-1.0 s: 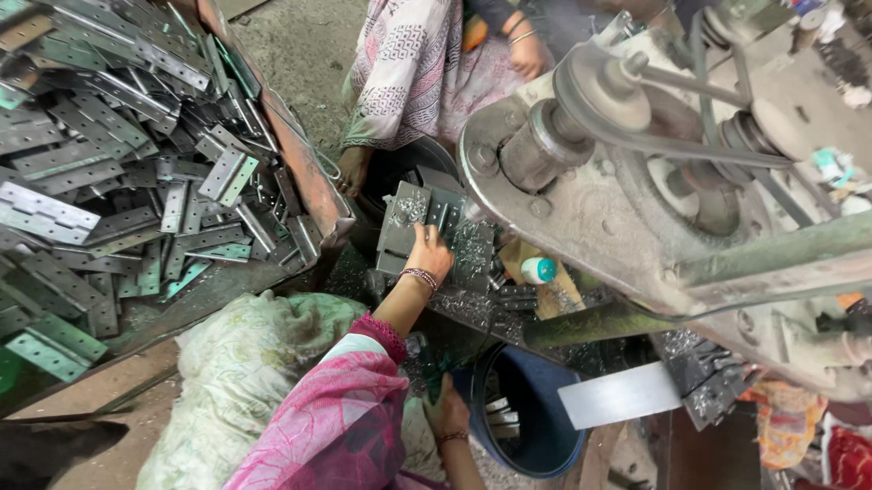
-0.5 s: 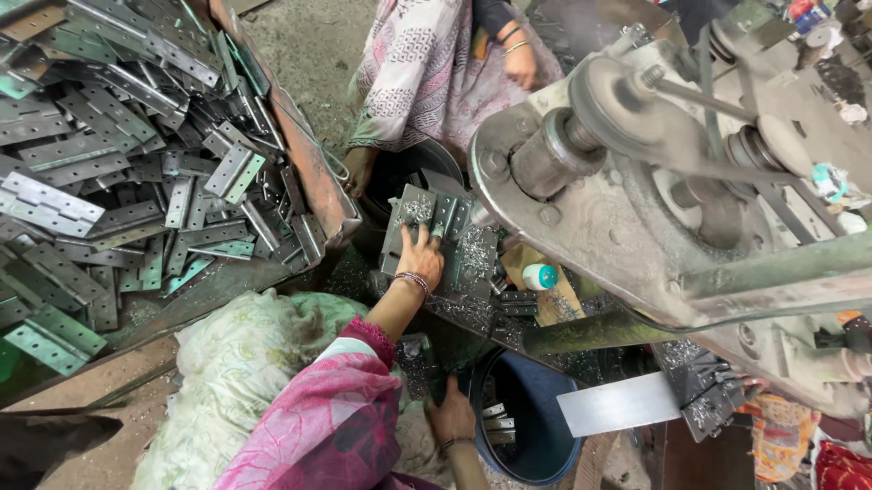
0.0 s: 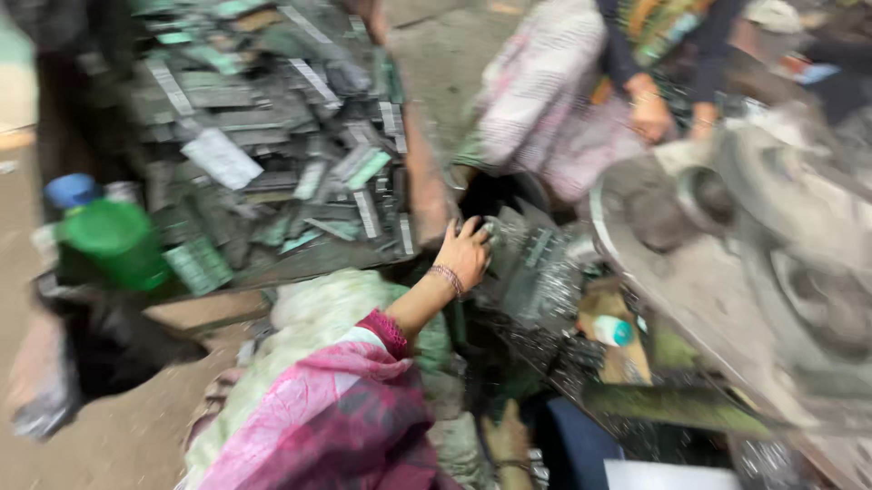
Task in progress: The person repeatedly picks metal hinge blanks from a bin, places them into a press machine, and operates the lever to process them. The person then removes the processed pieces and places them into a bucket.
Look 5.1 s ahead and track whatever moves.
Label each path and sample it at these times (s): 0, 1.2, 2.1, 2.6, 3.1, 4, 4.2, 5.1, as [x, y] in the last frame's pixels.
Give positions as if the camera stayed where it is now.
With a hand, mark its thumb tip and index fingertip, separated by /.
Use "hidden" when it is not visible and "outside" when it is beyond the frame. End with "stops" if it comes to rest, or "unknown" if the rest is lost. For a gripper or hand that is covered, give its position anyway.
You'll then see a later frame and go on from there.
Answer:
steel hinge with holes: [199, 265] [205, 260] [479, 284] [523, 294] [526, 273] [532, 260] [533, 258] [538, 250]
machine lever with green grip: [490, 392] [507, 382] [504, 394] [502, 397] [503, 396] [480, 405] [478, 401] [509, 392]
left hand: [492, 258]/[498, 236] [208, 276]/[146, 261] [470, 278]/[468, 234] [502, 328]/[517, 308] [510, 313]/[517, 295] [508, 314]/[523, 293] [510, 310]/[524, 290] [518, 307]/[512, 298]
right hand: [480, 410]/[514, 389] [499, 405]/[527, 388] [490, 410]/[518, 394] [489, 412]/[515, 396] [490, 412]/[518, 394] [471, 416]/[503, 398] [468, 418]/[500, 397] [498, 410]/[521, 397]

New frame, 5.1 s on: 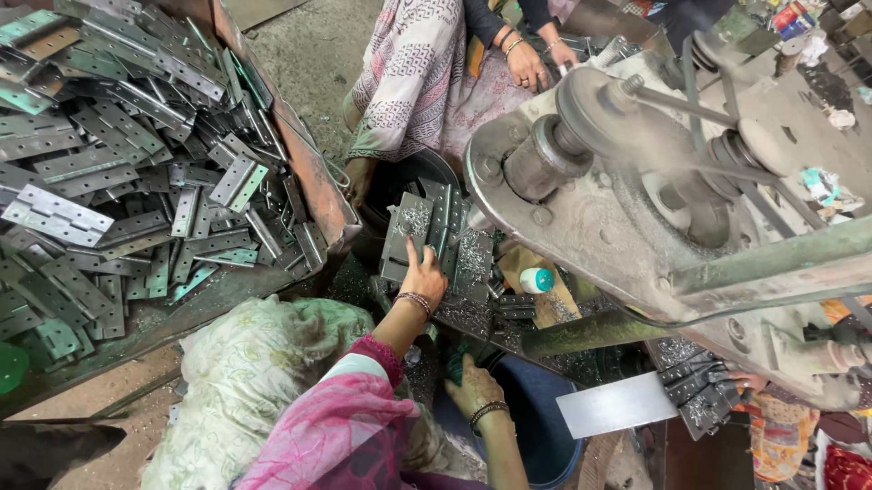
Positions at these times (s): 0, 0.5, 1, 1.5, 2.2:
machine lever with green grip: [454, 365] [439, 381] [437, 383] [459, 359] [455, 366]
right hand: [448, 384]/[467, 366] [435, 401]/[456, 377] [428, 400]/[452, 382] [452, 384]/[470, 364] [446, 390]/[465, 368]

